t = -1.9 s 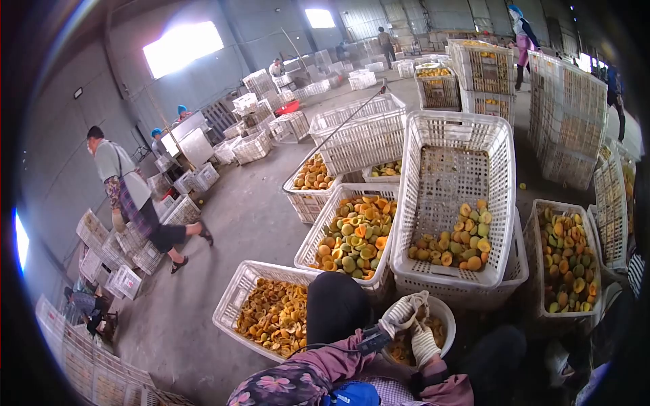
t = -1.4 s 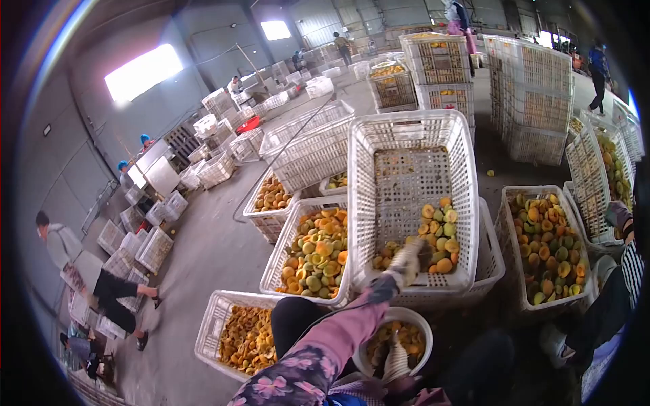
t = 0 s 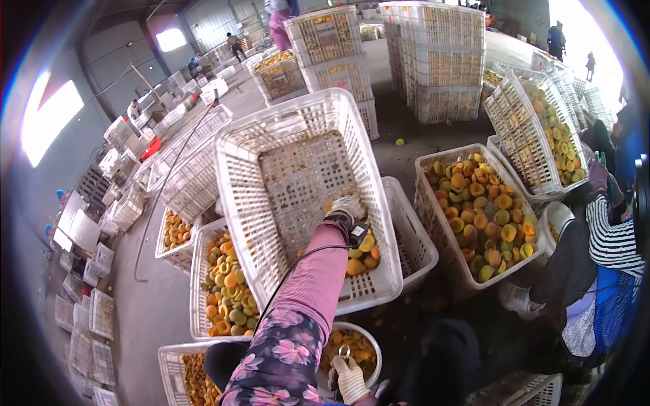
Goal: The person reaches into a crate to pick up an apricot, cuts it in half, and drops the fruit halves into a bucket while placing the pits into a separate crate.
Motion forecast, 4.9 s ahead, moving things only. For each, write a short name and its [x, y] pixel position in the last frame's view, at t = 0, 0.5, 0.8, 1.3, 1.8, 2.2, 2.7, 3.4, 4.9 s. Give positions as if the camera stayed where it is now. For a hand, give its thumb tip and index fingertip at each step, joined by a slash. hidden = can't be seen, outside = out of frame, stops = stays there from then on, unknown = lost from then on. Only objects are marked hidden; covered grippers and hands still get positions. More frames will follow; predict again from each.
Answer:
small metal pitting knife: [344, 354] [343, 354] hidden hidden hidden [319, 354] [329, 353] [326, 355] [325, 366]
apricot half: hidden hidden hidden hidden hidden [308, 336] [320, 344] [319, 351] hidden
left hand: [359, 205]/[357, 191] [335, 273]/[345, 267] [311, 296]/[313, 288] [299, 320]/[302, 317] [275, 339]/[279, 335] [300, 339]/[311, 333] [307, 342]/[322, 338] [312, 341]/[322, 343] [256, 277]/[273, 275]
right hand: [337, 356]/[334, 364] [333, 360]/[330, 366] [331, 362]/[316, 358] [300, 356]/[299, 354] [284, 346]/[285, 343] [315, 364]/[313, 348] [321, 358]/[330, 349] [322, 355]/[322, 349] [322, 367]/[319, 367]

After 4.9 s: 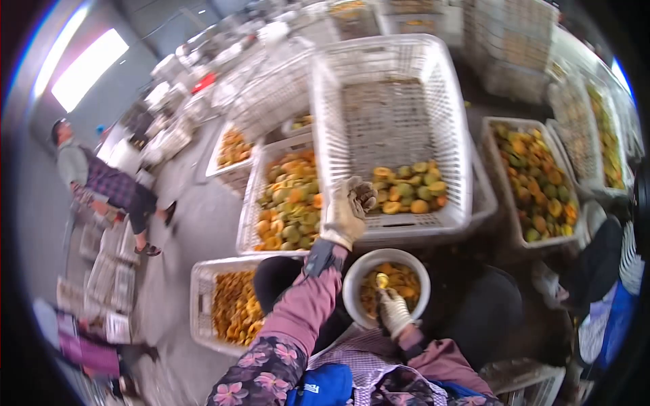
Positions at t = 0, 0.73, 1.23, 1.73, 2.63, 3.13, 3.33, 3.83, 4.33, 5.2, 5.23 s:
small metal pitting knife: [381, 289] [385, 281] [400, 268] [397, 278] [385, 281] [380, 291] [384, 286] [398, 273] [394, 279] [388, 284] [387, 284]
apricot half: hidden hidden [411, 238] [392, 266] [387, 270] [349, 244] hidden hidden hidden hidden hidden
apricot half: hidden hidden hidden hidden hidden hidden hidden [403, 213] [398, 270] [398, 276] [397, 276]
left hand: [340, 181]/[358, 182] [407, 211]/[409, 199] [405, 229]/[412, 217] [372, 260]/[382, 254] [377, 256]/[390, 263] [341, 237]/[356, 233] [349, 189]/[362, 186] [397, 211]/[401, 209] [391, 262]/[402, 261] [392, 264]/[402, 271] [392, 264]/[401, 271]
right hand: [379, 289]/[374, 290] [384, 284]/[390, 285] [396, 271]/[393, 268] [391, 281]/[394, 269] [382, 283]/[390, 278] [378, 289]/[369, 305] [386, 282]/[376, 296] [393, 273]/[385, 278] [395, 281]/[398, 273] [386, 285]/[387, 284] [384, 286]/[386, 285]

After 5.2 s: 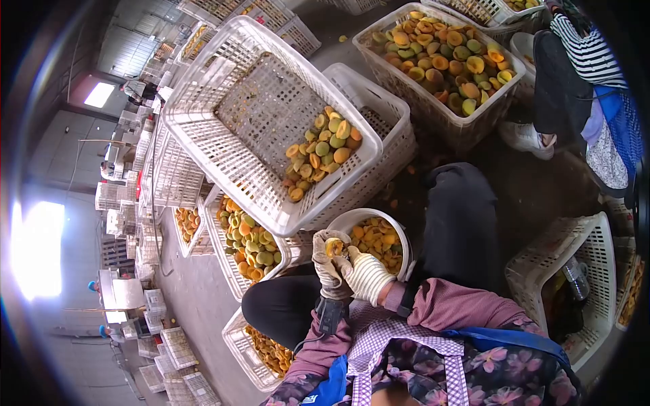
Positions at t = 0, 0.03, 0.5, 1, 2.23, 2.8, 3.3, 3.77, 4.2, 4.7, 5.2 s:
small metal pitting knife: [343, 255] [343, 255] [342, 260] [340, 266] [348, 246] [342, 253] [340, 261] [336, 247] [350, 242] [347, 248] [337, 266]
apricot half: [334, 247] [334, 247] [337, 250] [255, 234] hidden hidden hidden hidden hidden hidden hidden
apricot half: hidden hidden hidden hidden hidden hidden hidden hidden [307, 179] [340, 236] [332, 254]
left hand: [318, 241]/[337, 239] [318, 241]/[336, 239] [322, 244]/[338, 241] [250, 247]/[257, 226] [321, 230]/[337, 227] [330, 250]/[325, 232] [242, 248]/[252, 231] [313, 185]/[304, 180] [302, 171]/[306, 174] [319, 228]/[337, 224] [327, 236]/[341, 250]
right hand: [338, 258]/[345, 255] [338, 259]/[345, 255] [337, 261]/[336, 264] [331, 271]/[336, 291] [344, 249]/[349, 239] [337, 257]/[335, 255] [340, 257]/[342, 280] [331, 253]/[334, 267] [347, 250]/[345, 248] [338, 249]/[340, 247] [332, 263]/[334, 278]

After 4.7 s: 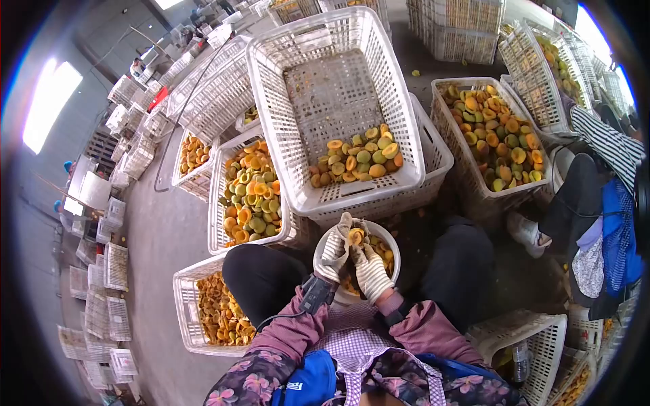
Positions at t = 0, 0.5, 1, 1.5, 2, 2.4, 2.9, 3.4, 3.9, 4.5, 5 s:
small metal pitting knife: [359, 250] [349, 260] [352, 245] [354, 239] [355, 251] [348, 254] [348, 255] [341, 274] [347, 261] [353, 247] [360, 240]
apricot half: hidden hidden hidden [345, 173] [353, 241] [355, 242] [354, 245] [347, 264] [294, 211] hidden hidden
left hand: [340, 221]/[358, 225] [357, 230]/[362, 247] [329, 156]/[328, 154] [343, 170]/[346, 166] [337, 222]/[349, 229] [343, 222]/[355, 232] [347, 225]/[356, 236] [354, 250]/[351, 259] [275, 192]/[288, 198] [357, 183]/[351, 175] [356, 209]/[365, 209]
right hand: [353, 246]/[350, 246] [347, 255]/[339, 270] [351, 247]/[344, 262] [353, 244]/[346, 251] [354, 252]/[358, 248] [347, 263]/[346, 255] [345, 260]/[340, 260] [339, 269]/[333, 289] [346, 267]/[356, 269] [346, 245]/[352, 250] [357, 239]/[361, 237]

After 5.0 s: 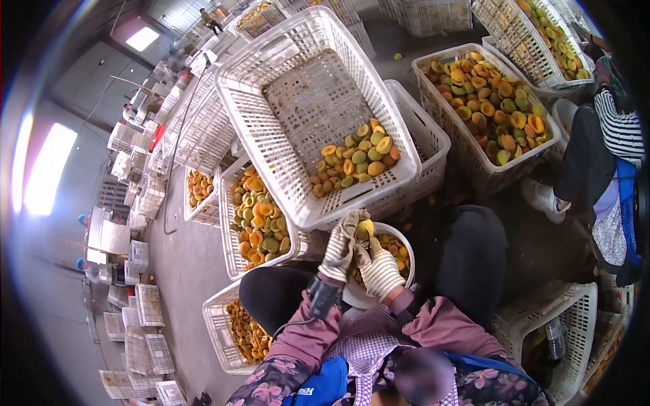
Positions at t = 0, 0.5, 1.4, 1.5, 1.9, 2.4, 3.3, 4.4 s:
small metal pitting knife: [364, 247] [363, 248] [357, 264] [355, 255] [357, 250] [365, 252] [365, 258] [352, 278]
apricot half: [365, 229] [354, 238] [260, 211] hidden hidden hidden hidden hidden
apricot half: hidden hidden hidden hidden [359, 181] [358, 242] [365, 250] [348, 268]
left hand: [352, 217]/[363, 214] [340, 225]/[361, 229] [262, 212]/[276, 189] [322, 171]/[322, 167] [354, 174]/[357, 168] [344, 229]/[363, 227] [370, 249]/[369, 240] [344, 256]/[359, 263]
right hand: [358, 248]/[364, 243] [360, 259]/[366, 248] [356, 264]/[352, 284] [356, 257]/[351, 274] [354, 255]/[349, 265] [362, 256]/[368, 248] [362, 254]/[354, 262] [348, 281]/[344, 284]

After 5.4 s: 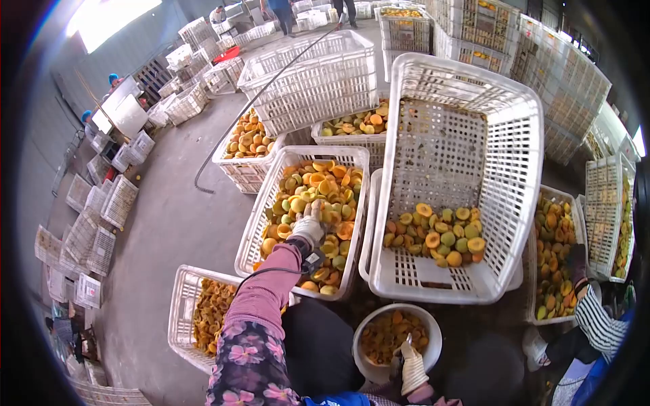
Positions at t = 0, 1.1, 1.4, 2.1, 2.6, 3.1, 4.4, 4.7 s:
small metal pitting knife: [407, 340] [395, 328] [401, 330] [404, 326] [408, 327] hidden [443, 320] [457, 310]
left hand: [327, 226]/[316, 202] [313, 268]/[319, 253] [290, 256]/[292, 238] [354, 203]/[351, 185] [336, 279]/[344, 257] [371, 179]/[377, 174] [408, 246]/[403, 235] [444, 292]/[448, 274]
right hand: [406, 342]/[398, 354] [391, 332]/[387, 342] [396, 334]/[391, 344] [400, 331]/[394, 336] [402, 330]/[397, 338] [537, 250]/[539, 251] [437, 325]/[437, 318] [449, 319]/[442, 317]

